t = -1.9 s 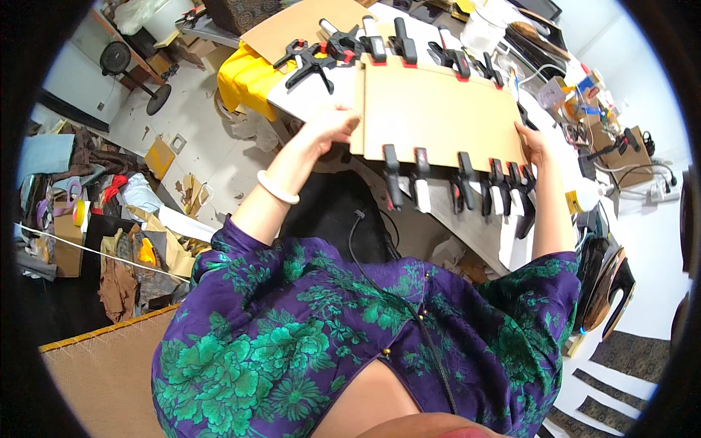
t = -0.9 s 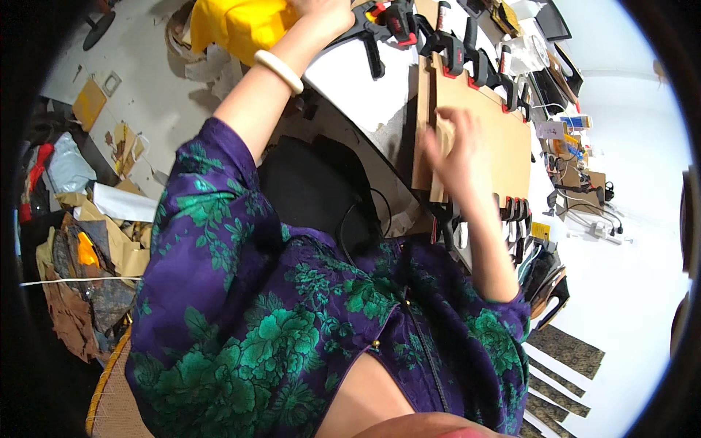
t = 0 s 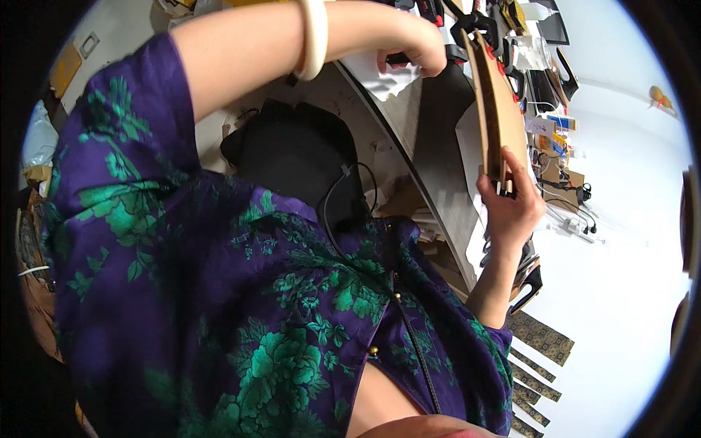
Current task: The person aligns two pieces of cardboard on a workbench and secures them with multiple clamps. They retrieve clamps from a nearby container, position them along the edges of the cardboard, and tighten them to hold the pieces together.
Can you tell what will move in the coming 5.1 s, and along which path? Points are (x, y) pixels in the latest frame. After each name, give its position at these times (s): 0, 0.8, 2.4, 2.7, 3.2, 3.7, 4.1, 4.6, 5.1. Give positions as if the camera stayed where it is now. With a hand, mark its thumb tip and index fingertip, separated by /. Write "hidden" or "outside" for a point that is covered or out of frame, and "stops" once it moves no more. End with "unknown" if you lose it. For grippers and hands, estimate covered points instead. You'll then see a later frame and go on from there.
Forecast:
tan cardboard stack edged with clamps: (495, 115) (498, 122) (503, 126) (503, 129) (494, 116) (498, 117) (496, 119) (497, 121) (499, 133)
small black spring clamp with white-taped handle: (422, 57) (448, 34) (467, 44) stops
black spring clamp with white-taped handle: outside outside outside (415, 18) (415, 53) (409, 142) (414, 151) (437, 120) (466, 125)
left hand: (423, 71)/(410, 67) (439, 43)/(428, 41) (432, 2)/(429, 4) outside (388, 14)/outside (405, 94)/(425, 109) (435, 151)/(428, 158) (407, 152)/(396, 133) (451, 143)/(439, 136)
right hand: (487, 177)/(506, 148) (493, 178)/(511, 150) (488, 181)/(507, 152) (491, 180)/(510, 154) (482, 161)/(502, 142) (492, 159)/(523, 154) (487, 163)/(518, 160) (481, 163)/(514, 157) (477, 162)/(509, 155)

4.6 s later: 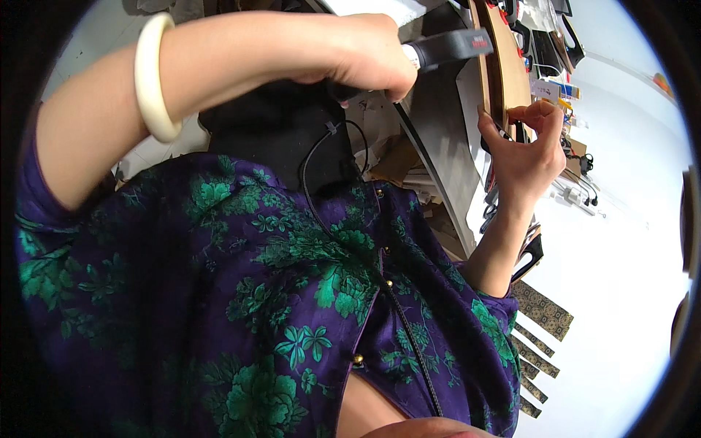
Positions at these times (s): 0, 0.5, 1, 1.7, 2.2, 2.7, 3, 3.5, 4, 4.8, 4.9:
tan cardboard stack edged with clamps: (505, 68) (507, 82) (505, 81) (497, 68) (494, 68) (500, 62) (504, 71) (502, 70) (476, 60) stops
black spring clamp with white-taped handle: (433, 53) (471, 61) (459, 51) (459, 65) stops
black spring clamp with white-taped handle: hidden hidden hidden outside outside (432, 24) (458, 30) (440, 24) outside stops
black spring clamp with red tips: hidden hidden hidden hidden hidden hidden hidden hidden (546, 140) (499, 111) (500, 106)
left hand: (395, 98)/(382, 76) (452, 87)/(435, 80) (476, 66)/(459, 68) outside outside (386, 37)/(376, 30) (428, 41)/(427, 37) (474, 45)/(439, 28) (307, 0)/(313, 5) (479, 172)/(469, 156) (489, 159)/(477, 145)
right hand: (488, 114)/(528, 110) (483, 113)/(524, 107) (482, 108)/(522, 105) (466, 125)/(501, 121) (469, 128)/(503, 128) (486, 124)/(522, 121) (485, 128)/(520, 123) (473, 126)/(505, 121) (405, 7)/outside (491, 124)/(499, 118) (490, 120)/(499, 112)

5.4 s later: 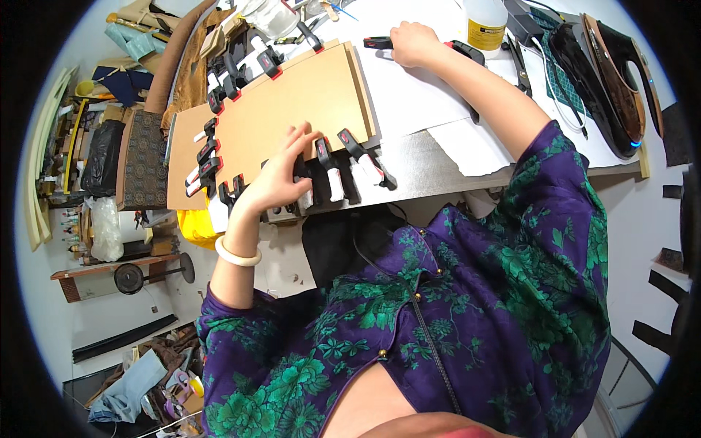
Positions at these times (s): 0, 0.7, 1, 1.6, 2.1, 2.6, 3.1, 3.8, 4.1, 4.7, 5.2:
tan cardboard stack edged with clamps: (287, 115) (304, 116) (291, 134) (261, 155) (263, 151) (235, 153) (278, 142) (294, 148) (302, 140) (306, 143) (308, 136)
black spring clamp with red tips: (382, 45) (384, 33) (383, 33) (326, 53) (344, 46) (324, 42) (335, 51) (350, 54) (362, 30) (354, 38) (355, 65)
left hand: (296, 173)/(314, 129) (302, 24)/(296, 51) (263, 26)/(276, 38) (235, 24)/(245, 34) (239, 26)/(247, 28) (227, 24)/(252, 29) (258, 19)/(277, 26) (283, 25)/(290, 52) (284, 23)/(293, 45) (291, 20)/(290, 40) (295, 20)/(301, 26)
right hand: (401, 49)/(403, 44) (385, 45)/(392, 44) (396, 47)/(401, 48) (338, 58)/(341, 58) (329, 47)/(340, 48) (310, 39)/(330, 43) (318, 19)/(352, 48) (343, 35)/(387, 56) (357, 8)/(399, 26) (353, 11)/(362, 11) (368, 36)/(395, 49)

